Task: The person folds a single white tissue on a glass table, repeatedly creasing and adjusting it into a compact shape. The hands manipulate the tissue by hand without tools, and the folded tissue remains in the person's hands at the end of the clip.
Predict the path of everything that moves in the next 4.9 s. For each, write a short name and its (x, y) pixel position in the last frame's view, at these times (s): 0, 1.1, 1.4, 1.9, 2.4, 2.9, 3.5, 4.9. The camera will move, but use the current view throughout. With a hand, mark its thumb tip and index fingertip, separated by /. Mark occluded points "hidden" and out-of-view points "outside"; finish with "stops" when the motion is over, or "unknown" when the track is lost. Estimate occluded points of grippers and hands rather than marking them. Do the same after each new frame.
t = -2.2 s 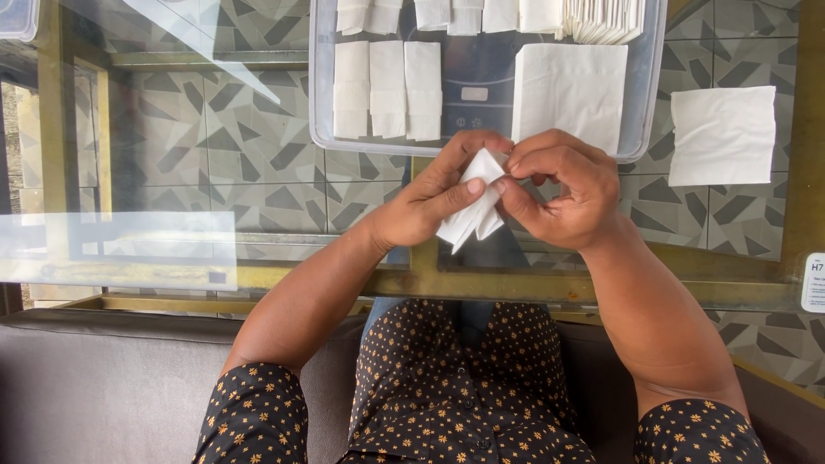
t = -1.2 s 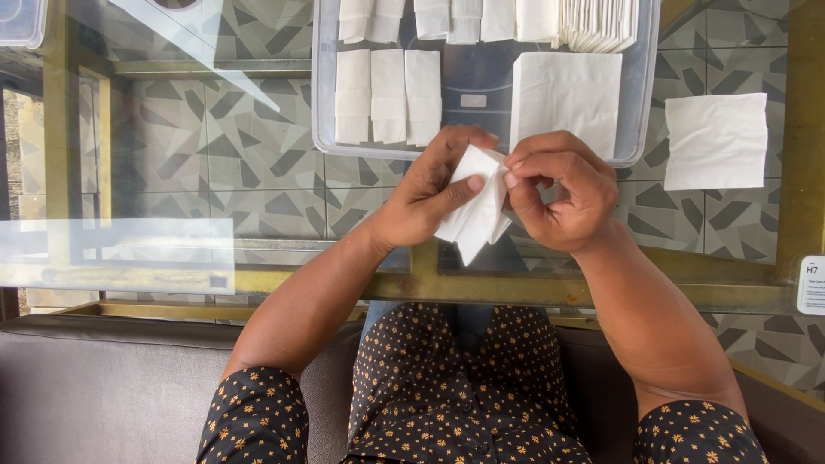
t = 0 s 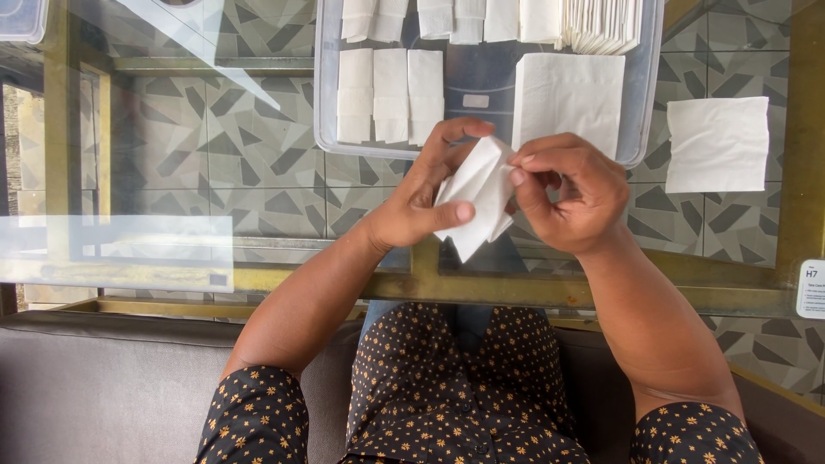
folded white tissue: (478, 197) (482, 184) (482, 183) (486, 185) (491, 184) (490, 177) (484, 168) (478, 174)
left hand: (474, 219)/(490, 129) (464, 177)/(479, 123) (476, 177)/(482, 132) (484, 191)/(488, 139) (495, 224)/(507, 141) (490, 215)/(502, 138) (487, 203)/(498, 122) (471, 179)/(465, 110)
right hand: (516, 165)/(522, 165) (522, 167)/(530, 160) (506, 173)/(523, 155) (517, 162)/(537, 143) (533, 151)/(546, 177) (532, 171)/(535, 169) (493, 185)/(501, 167) (499, 179)/(494, 169)

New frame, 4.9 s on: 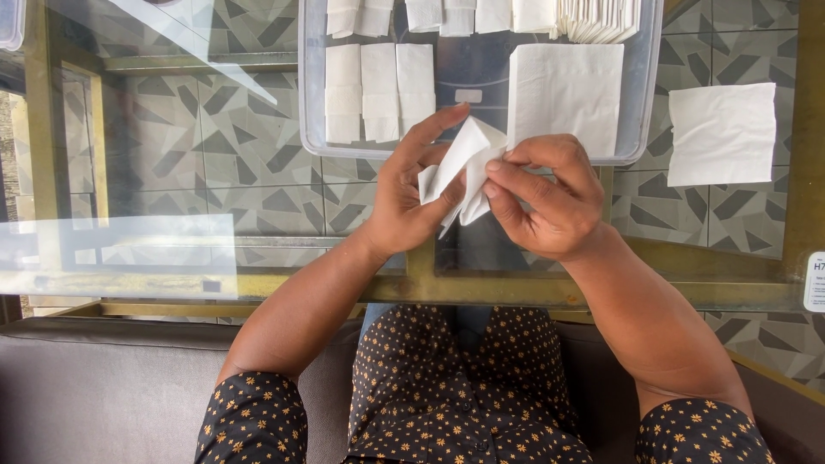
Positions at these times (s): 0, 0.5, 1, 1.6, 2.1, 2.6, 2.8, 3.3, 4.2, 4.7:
folded white tissue: (469, 170) (468, 177) (472, 181) (479, 184) (489, 180) (479, 197) (486, 199) (476, 207) (467, 219) (469, 217)
left hand: (462, 176)/(453, 103) (471, 180)/(467, 117) (455, 203)/(482, 123) (497, 231)/(506, 134) (488, 212)/(504, 146) (479, 184)/(497, 145) (484, 188)/(494, 154) (485, 191)/(484, 139) (483, 193)/(487, 169) (473, 184)/(479, 153)
right hand: (491, 175)/(485, 164) (487, 177)/(497, 147) (501, 167)/(508, 143) (508, 159)/(514, 138) (516, 150)/(526, 129) (511, 165)/(508, 144) (511, 171)/(513, 143) (506, 172)/(510, 150) (498, 185)/(510, 150) (498, 186)/(517, 141)

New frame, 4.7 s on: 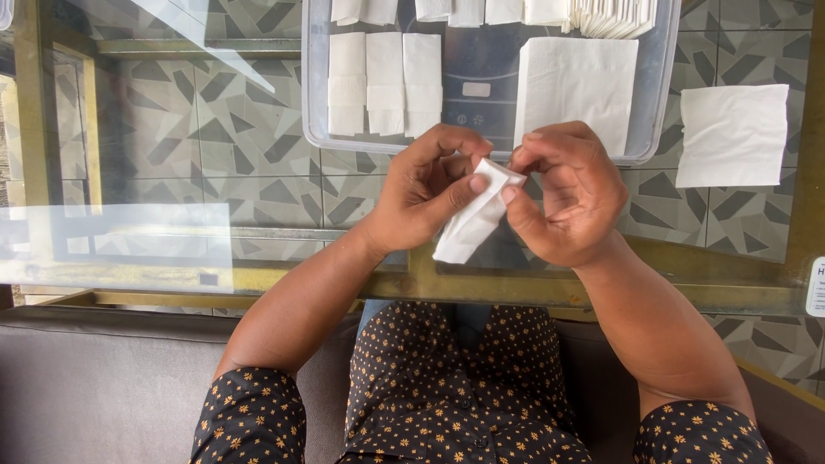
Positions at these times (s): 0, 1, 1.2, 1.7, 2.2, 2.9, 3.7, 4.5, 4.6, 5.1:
folded white tissue: (476, 213) (507, 210) (507, 203) (509, 204) (494, 201) (496, 150) (480, 177) (498, 180) (503, 196) (513, 221)
left hand: (481, 179)/(488, 147) (485, 178)/(508, 155) (489, 184)/(509, 154) (500, 200)/(504, 139) (484, 180)/(489, 142) (485, 189)/(468, 134) (469, 171)/(458, 126) (476, 197)/(459, 168) (474, 206)/(459, 182) (479, 227)/(481, 209)
right hand: (507, 181)/(529, 135) (522, 165)/(521, 136) (524, 165)/(519, 141) (522, 167)/(513, 148) (525, 172)/(518, 147) (556, 141)/(561, 133) (504, 170)/(513, 153) (543, 179)/(565, 170) (554, 200)/(573, 190) (569, 224)/(583, 213)

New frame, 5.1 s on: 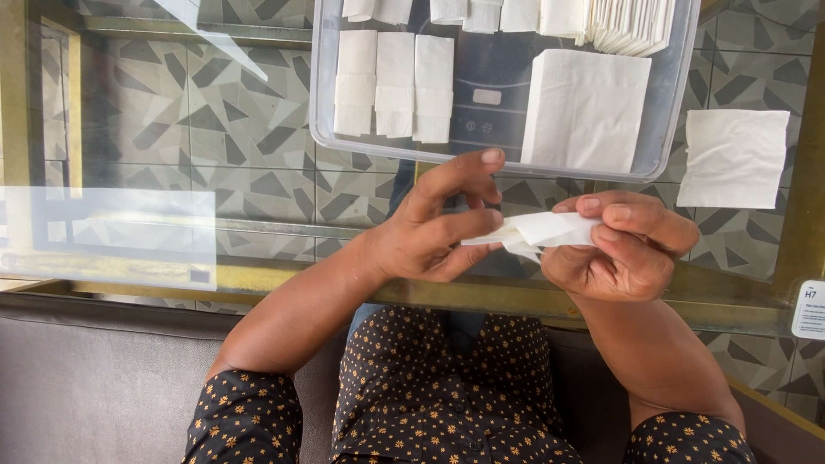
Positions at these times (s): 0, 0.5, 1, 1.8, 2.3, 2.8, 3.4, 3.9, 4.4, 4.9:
folded white tissue: (530, 233) (520, 215) (517, 214) (490, 201) (487, 185) (488, 176) (491, 165) (508, 185) (510, 209) (517, 226)
left hand: (493, 237)/(497, 220) (479, 215)/(490, 218) (478, 227)/(480, 231) (487, 201)/(472, 158) (481, 181)/(468, 153) (478, 175)/(473, 150) (475, 179)/(474, 180) (505, 214)/(495, 214) (491, 201)/(499, 167) (510, 216)/(522, 170)
right hand: (588, 240)/(603, 231) (559, 221)/(580, 209) (572, 195)/(578, 209) (520, 192)/(530, 190) (526, 180)/(535, 179) (532, 175)/(531, 177) (538, 176)/(571, 158) (545, 173)/(578, 138) (520, 192)/(536, 172) (513, 191)/(523, 172)

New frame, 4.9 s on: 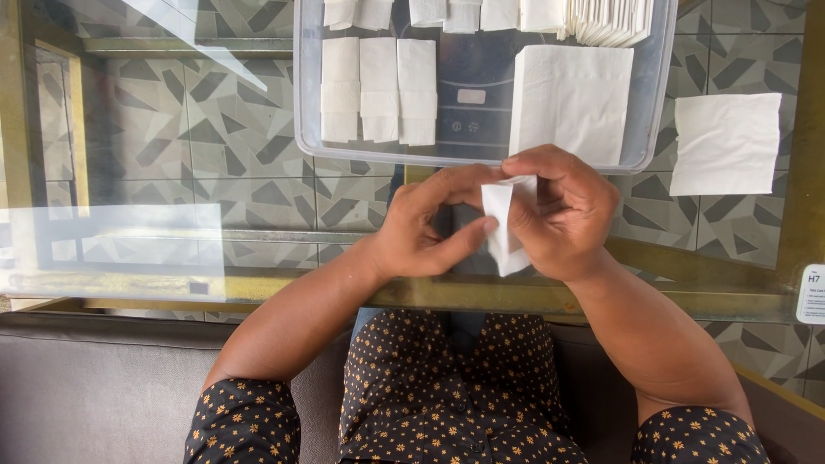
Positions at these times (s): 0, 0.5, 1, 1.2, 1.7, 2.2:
folded white tissue: (505, 224) (492, 214) (480, 221) (471, 221) (476, 211) (495, 203)
left hand: (496, 215)/(506, 169) (487, 196)/(487, 160) (479, 189)/(477, 171) (477, 189)/(476, 165) (483, 197)/(480, 153) (480, 208)/(490, 153)
right hand: (500, 190)/(509, 170) (508, 184)/(504, 164) (512, 184)/(509, 173) (503, 190)/(500, 178) (506, 190)/(509, 170) (539, 162)/(541, 156)

